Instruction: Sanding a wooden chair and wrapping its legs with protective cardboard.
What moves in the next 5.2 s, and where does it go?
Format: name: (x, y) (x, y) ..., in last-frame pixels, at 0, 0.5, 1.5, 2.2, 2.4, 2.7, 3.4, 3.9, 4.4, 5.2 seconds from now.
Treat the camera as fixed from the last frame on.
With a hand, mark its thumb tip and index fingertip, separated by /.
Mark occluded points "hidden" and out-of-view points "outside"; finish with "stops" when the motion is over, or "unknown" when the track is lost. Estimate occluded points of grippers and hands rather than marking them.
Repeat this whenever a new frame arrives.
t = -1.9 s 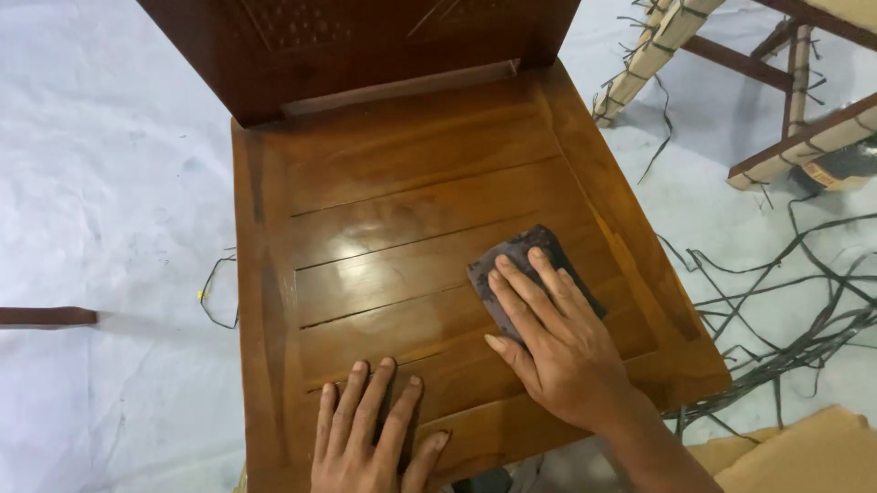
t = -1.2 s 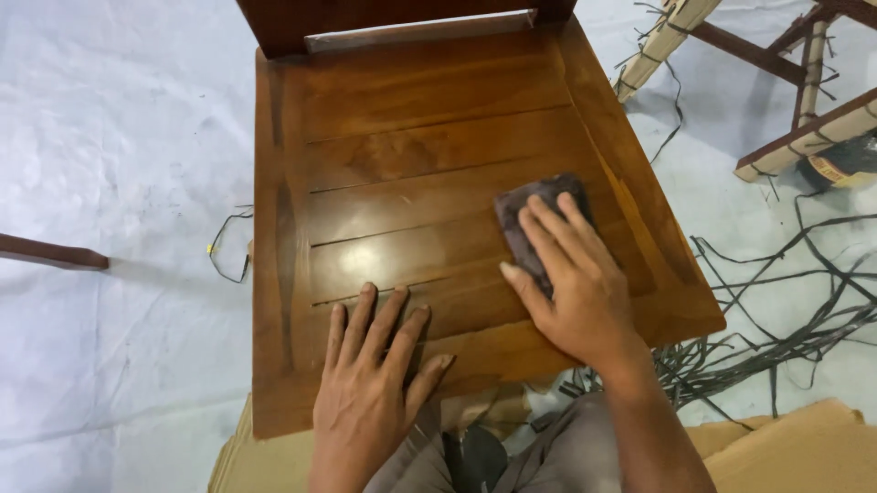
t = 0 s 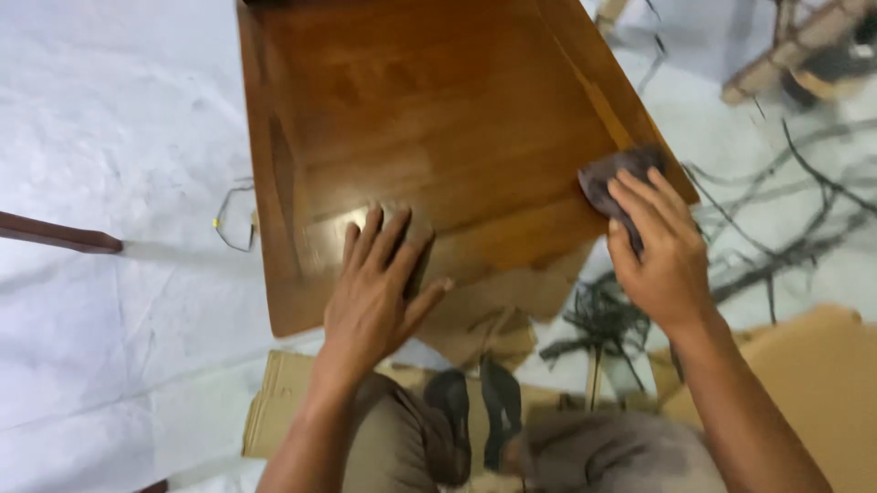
wooden chair with slatted seat: (445, 123) (445, 123) (445, 123) (445, 123) (445, 123) (452, 148) (436, 140) (440, 148) (455, 170) (433, 187)
dark sanding pad: (621, 185) (591, 303) (540, 360) (541, 348) stops
left hand: (444, 281)/(423, 228) (455, 320)/(441, 253) (520, 394)/(515, 366) (476, 349)/(478, 316) (344, 282)/(312, 234) (261, 164)/(258, 167) (324, 197)/(333, 178) (398, 230)/(386, 208) (471, 267)/(437, 222) (536, 351)/(522, 328)
right hand: (612, 225)/(614, 188) (603, 321)/(590, 287) (558, 344)/(557, 319) (592, 301)/(593, 277) (580, 254)/(587, 213) (565, 173)/(600, 152) (549, 148)/(624, 121) (594, 128)/(629, 90) (636, 119)/(642, 102) (621, 394)/(625, 389)

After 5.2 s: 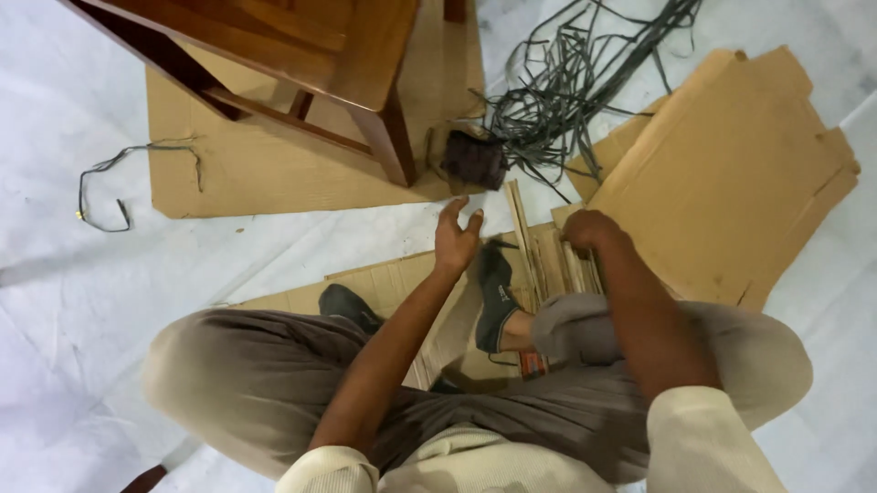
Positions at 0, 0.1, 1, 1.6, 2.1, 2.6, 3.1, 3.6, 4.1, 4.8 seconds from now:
curled cardboard strip: (573, 260) (573, 260) (576, 226) (518, 236) (524, 253) (559, 229) (509, 228) (438, 215) (416, 194) (451, 206)
corrugated cardboard strip: hidden hidden hidden (546, 280) (545, 288) (561, 329) (527, 344) (455, 324) stops
folded cardboard strip: hidden hidden hidden hidden hidden (579, 367) (543, 380) (555, 357) stops
left hand: (475, 209)/(457, 194) (487, 217)/(476, 204) (477, 224)/(476, 220) (500, 245)/(498, 234) (495, 267)/(488, 244) (520, 243)/(521, 226) (497, 242)/(491, 186) (423, 197)/(419, 194) (388, 205)/(381, 193) (416, 229)/(379, 195)
right hand: (563, 225)/(566, 220) (567, 229)/(573, 224) (569, 212)/(577, 217) (521, 194)/(517, 204) (505, 240)/(522, 233) (583, 183)/(584, 182) (507, 155)/(498, 157) (470, 282)/(461, 229) (475, 243)/(470, 205) (487, 205)/(476, 160)

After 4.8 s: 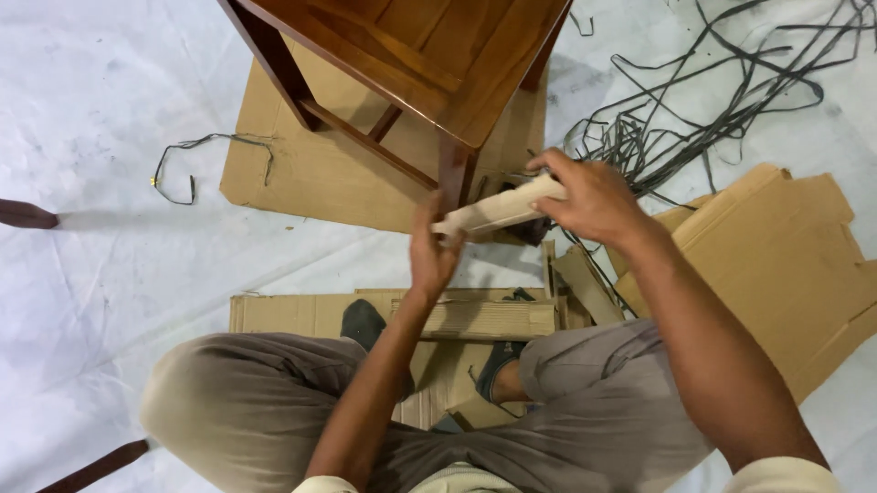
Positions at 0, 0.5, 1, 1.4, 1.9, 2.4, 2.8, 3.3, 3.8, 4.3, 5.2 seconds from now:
dark sanding pad: (529, 227) (529, 227) (529, 227) (529, 227) (529, 227) (529, 227) (529, 227) (529, 227) (529, 227) (514, 190) (494, 143)
curled cardboard strip: (500, 207) (449, 193) (450, 189) (446, 190) (454, 192) (460, 177) (462, 164) (461, 145) (457, 164) hidden hidden
corrugated cardboard strip: (482, 320) (482, 320) (478, 314) (528, 295) (585, 285) stops
left hand: (460, 229)/(435, 194) (447, 204)/(443, 195) (444, 198)/(439, 191) (440, 203)/(437, 195) (440, 203)/(447, 191) (446, 172)/(441, 162) (455, 163)/(433, 131) (489, 145)/(446, 117) (487, 162)/(469, 146) (471, 191)/(447, 171) (467, 200)/(464, 183)
right hand: (533, 207)/(530, 170) (505, 193)/(510, 196) (499, 320)/(483, 290) (556, 301)/(560, 283) (571, 267)/(573, 248) (531, 213)/(522, 176) (524, 195)/(519, 162) (528, 201)/(519, 166) (550, 216)/(540, 195) (527, 251)/(511, 239) (492, 234)/(483, 223)

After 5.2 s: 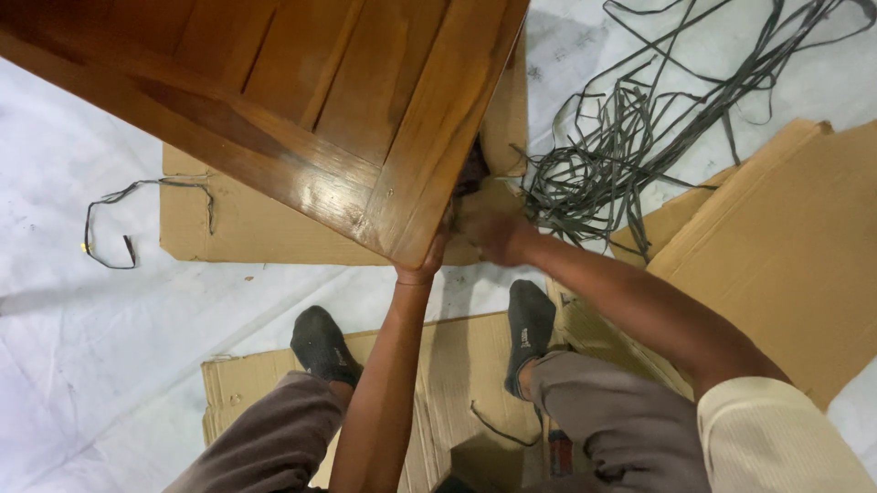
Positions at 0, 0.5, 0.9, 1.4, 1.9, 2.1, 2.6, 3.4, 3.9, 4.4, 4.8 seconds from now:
curled cardboard strip: hidden hidden hidden (397, 263) (399, 279) (399, 285) (406, 308) (406, 333) (406, 319) (395, 332) (395, 332)
short black tie string: hidden (485, 263) (518, 246) (482, 169) hidden hidden hidden (387, 220) (384, 215) (410, 230) (411, 233)
left hand: (443, 227)/(436, 206) (449, 222)/(433, 202) (451, 201)/(416, 181) (452, 199)/(413, 169) (450, 211)/(425, 172) (449, 217)/(426, 172) (378, 173)/(409, 158) (401, 240)/(399, 237) (394, 242)/(396, 233) (412, 249)/(410, 238) (411, 242)/(411, 234)
right hand: (479, 247)/(467, 233) (488, 268)/(485, 260) (510, 234)/(519, 235) (486, 174)/(483, 171) (428, 235)/(430, 189) (409, 244)/(423, 189) (418, 237)/(426, 188) (412, 234)/(418, 192) (420, 230)/(438, 192) (428, 234)/(443, 207) (448, 256)/(443, 241)

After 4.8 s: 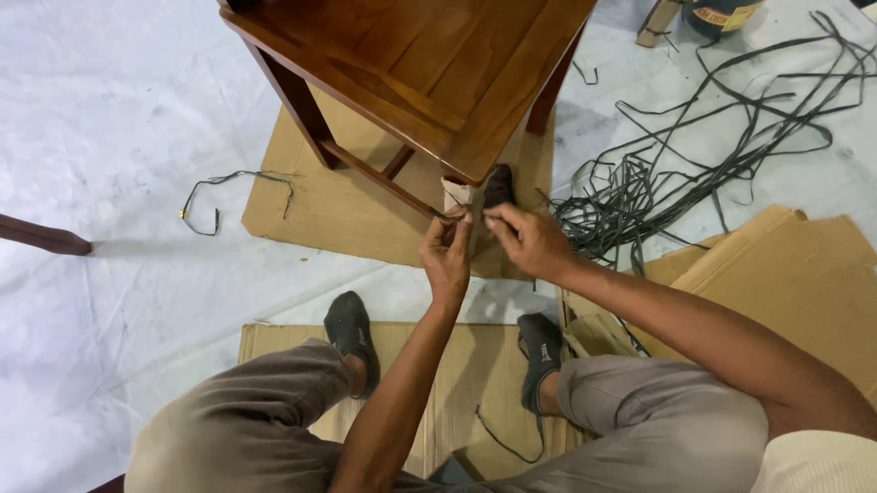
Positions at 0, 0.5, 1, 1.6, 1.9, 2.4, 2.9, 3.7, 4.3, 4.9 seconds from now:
left hand: (464, 217)/(464, 214) (469, 221)/(472, 220) (472, 233)/(471, 225) (465, 232)/(462, 225) (464, 221)/(465, 218) (446, 206)/(457, 207) (461, 213)/(465, 213) (460, 223)/(452, 218) (451, 214)/(447, 216) (449, 211)/(448, 208)
right hand: (491, 219)/(489, 213) (481, 253)/(480, 245) (471, 210)/(473, 217) (481, 215)/(482, 217) (480, 219)/(475, 210) (477, 216)/(479, 210) (482, 210)/(485, 203) (483, 217)/(485, 208) (491, 196)/(496, 186) (490, 205)/(496, 199)

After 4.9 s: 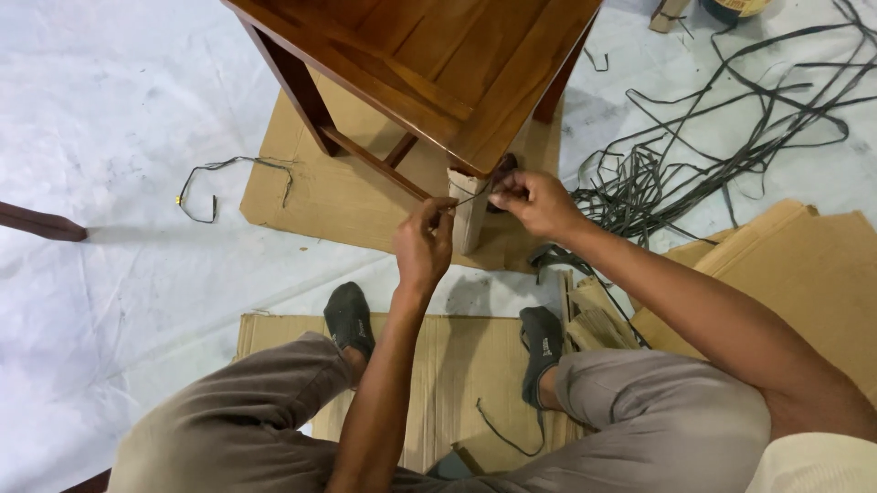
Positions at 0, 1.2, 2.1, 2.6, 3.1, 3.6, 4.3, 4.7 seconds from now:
left hand: (449, 208)/(448, 205) (468, 219)/(467, 204) (468, 214)/(464, 204) (467, 213)/(464, 203) (469, 212)/(470, 209) (463, 210)/(460, 206) (451, 205)/(452, 200) (458, 202)/(456, 206)
right hand: (492, 201)/(499, 194) (481, 215)/(481, 204) (486, 211)/(484, 200) (482, 215)/(482, 206) (483, 218)/(479, 210) (482, 217)/(481, 209) (501, 208)/(499, 199) (506, 208)/(501, 200)

